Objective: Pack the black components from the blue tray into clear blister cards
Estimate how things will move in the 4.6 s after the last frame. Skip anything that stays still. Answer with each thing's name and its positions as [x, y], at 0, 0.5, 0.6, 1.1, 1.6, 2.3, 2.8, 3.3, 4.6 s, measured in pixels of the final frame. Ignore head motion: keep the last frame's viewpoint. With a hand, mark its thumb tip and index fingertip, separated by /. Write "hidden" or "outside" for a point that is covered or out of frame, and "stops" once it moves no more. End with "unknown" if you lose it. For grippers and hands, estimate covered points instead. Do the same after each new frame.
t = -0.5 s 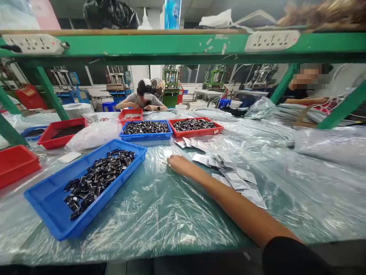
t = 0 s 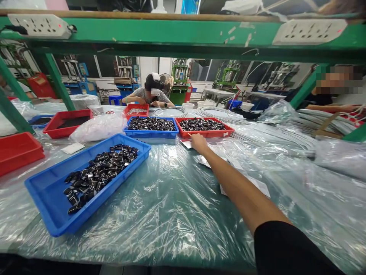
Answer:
thin wooden stick: [175, 162] [186, 163] [190, 163] [174, 165] [175, 162] [168, 166] [170, 179] hidden [176, 180]
clear blister card with white backing: [197, 145] [163, 194] [163, 194] [166, 194] [162, 197] [157, 199] [155, 201] [137, 186] [66, 171]
right hand: [190, 141]/[192, 140] [176, 164]/[178, 177] [184, 145]/[185, 165] [163, 163]/[172, 182] [162, 157]/[167, 175] [157, 159]/[165, 179] [155, 175]/[166, 192] [146, 187]/[139, 175] [78, 180]/[75, 163]

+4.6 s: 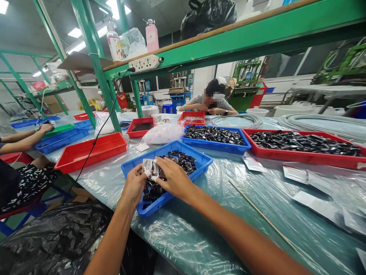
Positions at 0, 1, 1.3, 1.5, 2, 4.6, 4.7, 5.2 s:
thin wooden stick: [263, 216] [263, 216] [263, 216] [263, 216] [263, 216] hidden [264, 194] [237, 208]
clear blister card with white backing: [253, 164] [253, 164] [253, 164] [253, 164] [253, 164] [253, 164] [208, 225] [208, 225]
right hand: [155, 177]/[153, 162] [165, 168]/[161, 162] [158, 172]/[157, 167] [159, 173]/[157, 167] [161, 171]/[156, 162] [241, 189]/[252, 205] [240, 179]/[252, 209] [213, 199]/[228, 228]

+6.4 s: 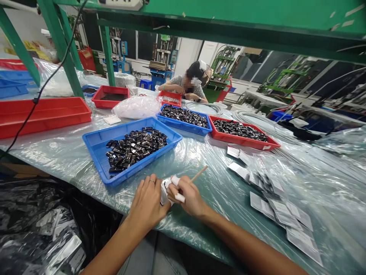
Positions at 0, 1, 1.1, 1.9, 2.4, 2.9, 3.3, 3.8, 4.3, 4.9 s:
thin wooden stick: [194, 178] [192, 150] [192, 157] [201, 151] stops
clear blister card with white backing: [167, 191] [168, 186] [163, 180] [137, 143] [142, 142] [130, 143] [130, 144] [126, 143] [124, 147] [116, 150]
left hand: [165, 196]/[163, 185] [158, 196]/[161, 175] [156, 190]/[153, 168] [133, 145]/[132, 141] [133, 144]/[137, 140] [126, 145]/[128, 143] [130, 146]/[129, 144] [116, 143]/[117, 142] [126, 146]/[127, 141] [124, 147]/[125, 143]
right hand: [169, 173]/[180, 194] [182, 160]/[188, 168] [187, 164]/[189, 164] [134, 151]/[132, 133] [139, 152]/[134, 128] [132, 153]/[123, 133] [140, 149]/[131, 135] [136, 153]/[130, 138] [133, 158]/[125, 142] [128, 159]/[122, 141]

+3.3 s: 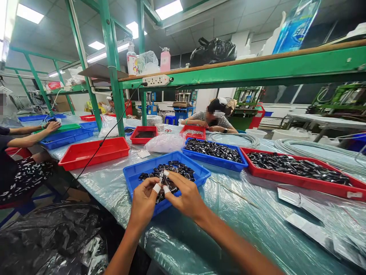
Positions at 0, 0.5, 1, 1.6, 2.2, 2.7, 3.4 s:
clear blister card with white backing: [162, 182] [158, 180] [157, 183] [152, 186] [153, 187] [136, 194] [147, 188]
left hand: [162, 183]/[160, 181] [151, 179]/[150, 178] [158, 183]/[158, 178] [157, 184]/[157, 180] [160, 187]/[161, 182] [139, 192]/[139, 188] [155, 189]/[149, 179]
right hand: [170, 187]/[163, 173] [165, 189]/[161, 175] [163, 195]/[157, 179] [159, 196]/[155, 178] [167, 195]/[158, 180] [168, 181]/[164, 170] [165, 193]/[155, 185]

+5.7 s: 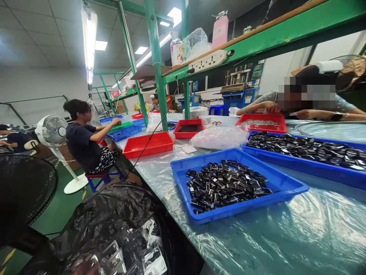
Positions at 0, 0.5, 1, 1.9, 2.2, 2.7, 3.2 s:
clear blister card with white backing: hidden hidden outside outside outside [360, 256] [350, 255]

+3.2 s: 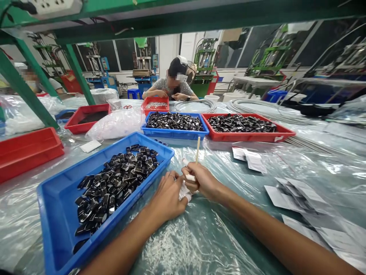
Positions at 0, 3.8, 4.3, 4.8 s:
thin wooden stick: [197, 157] hidden hidden [209, 167]

